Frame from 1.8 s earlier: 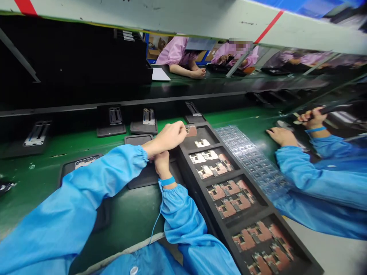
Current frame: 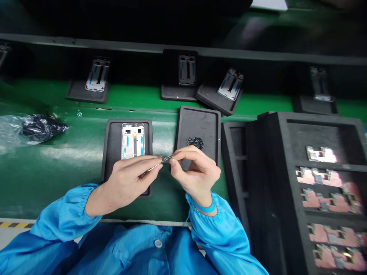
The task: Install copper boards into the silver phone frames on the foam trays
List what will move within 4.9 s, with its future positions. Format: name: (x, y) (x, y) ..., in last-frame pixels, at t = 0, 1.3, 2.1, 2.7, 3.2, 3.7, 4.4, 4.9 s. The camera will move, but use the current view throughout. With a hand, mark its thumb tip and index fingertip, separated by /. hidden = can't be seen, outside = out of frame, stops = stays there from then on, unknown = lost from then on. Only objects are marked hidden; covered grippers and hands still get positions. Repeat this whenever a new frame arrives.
copper circuit board: (159, 163) (162, 162) (235, 144) (225, 135) (220, 129) (194, 126) (159, 123) (137, 127)
foam tray with silver phone frame: (180, 75) (180, 75) (180, 75) (188, 70) (132, 154) (130, 162) (130, 163) (133, 165)
foam tray with silver phone frame: (222, 88) (222, 88) (222, 88) (222, 88) (222, 88) (257, 86) (250, 85) (250, 85)
left hand: (159, 165)/(169, 165) (162, 165)/(164, 168) (200, 84)/(187, 97) (178, 59)/(170, 59) (105, 164)/(100, 149) (113, 176)/(109, 161) (106, 189)/(109, 174) (132, 141)/(134, 136)
right hand: (170, 158)/(172, 160) (168, 160)/(167, 159) (226, 150)/(219, 139) (217, 143)/(213, 130) (210, 139)/(210, 130) (263, 75)/(260, 79) (165, 134)/(162, 124) (147, 134)/(144, 126)

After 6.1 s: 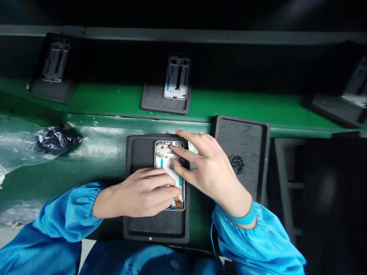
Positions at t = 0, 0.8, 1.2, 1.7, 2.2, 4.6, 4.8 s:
left hand: (171, 193)/(176, 196) (169, 192)/(176, 197) (170, 192)/(175, 194) (164, 182)/(166, 157) (147, 162)/(143, 139) outside unknown
right hand: (175, 157)/(169, 149) (175, 158)/(170, 148) (176, 154)/(178, 150) (175, 155)/(182, 155) (176, 153)/(181, 154) (296, 166)/(276, 158) (336, 190)/(306, 171)

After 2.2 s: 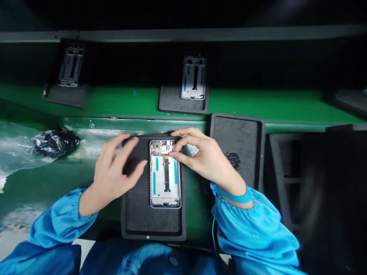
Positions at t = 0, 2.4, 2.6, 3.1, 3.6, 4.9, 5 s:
copper circuit board: hidden outside outside (229, 193) (220, 195) (232, 204) (233, 204)
left hand: (142, 161)/(137, 140) outside unknown
right hand: (171, 152)/(176, 153) (287, 161)/(269, 153) (324, 184)/(297, 165) (278, 205)/(276, 205) (260, 205)/(272, 214) (276, 225)/(306, 245) (275, 225)/(310, 244)

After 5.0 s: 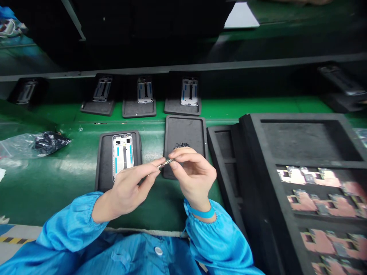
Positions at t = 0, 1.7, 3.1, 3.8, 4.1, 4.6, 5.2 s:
copper circuit board: (163, 163) (202, 148) (130, 136) (130, 142) stops
foam tray with silver phone frame: (183, 94) hidden (114, 169) (119, 165) stops
right hand: (170, 161)/(175, 161) (192, 151)/(188, 142) (132, 144)/(132, 135) (132, 147)/(133, 139) (131, 148)/(130, 142) (129, 148)/(130, 143) (130, 148)/(133, 145)

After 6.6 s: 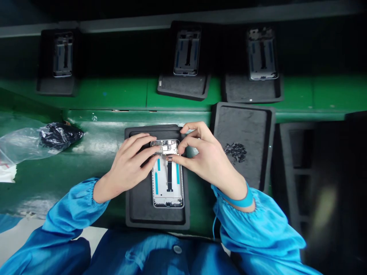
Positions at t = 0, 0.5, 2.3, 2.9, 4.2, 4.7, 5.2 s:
foam tray with silver phone frame: (157, 178) (157, 178) (104, 45) (120, 79) stops
foam tray with silver phone frame: (185, 60) (185, 60) (185, 60) (253, 50) (154, 175) stops
left hand: (156, 155)/(161, 149) (156, 154)/(162, 147) (138, 36)/(130, 28) (206, 55)/(196, 51) outside outside outside
right hand: (170, 154)/(181, 155) (172, 153)/(181, 153) (234, 164)/(227, 166) (289, 166)/(276, 167) (263, 148)/(242, 149) (242, 126)/(227, 121) (292, 154)/(267, 141)

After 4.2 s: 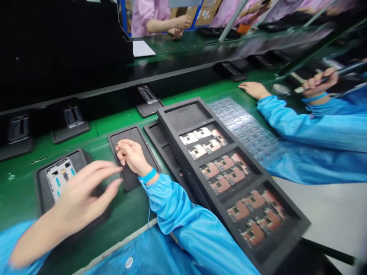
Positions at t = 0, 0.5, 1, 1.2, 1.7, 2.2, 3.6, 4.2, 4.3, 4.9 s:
copper circuit board: (189, 137) (193, 136) (128, 149) (95, 173) (89, 181) (89, 184) (90, 181) (87, 182) (82, 182) (63, 189)
left hand: (116, 183)/(122, 173) (189, 140)/(186, 142) (131, 152)/(127, 149) (97, 175)/(95, 172) (89, 184)/(93, 179) (84, 186)/(88, 183) (83, 190)/(85, 184) (75, 188)/(70, 164) (69, 186)/(71, 165) (41, 189)/(62, 169)
right hand: (118, 142)/(115, 147) (119, 136)/(118, 136) (123, 139)/(121, 138) (106, 153)/(109, 157) (89, 172)/(89, 174) (91, 174)/(91, 176) (87, 177)/(96, 173) (79, 199)/(80, 176) (74, 202)/(75, 185) (45, 209)/(45, 190)

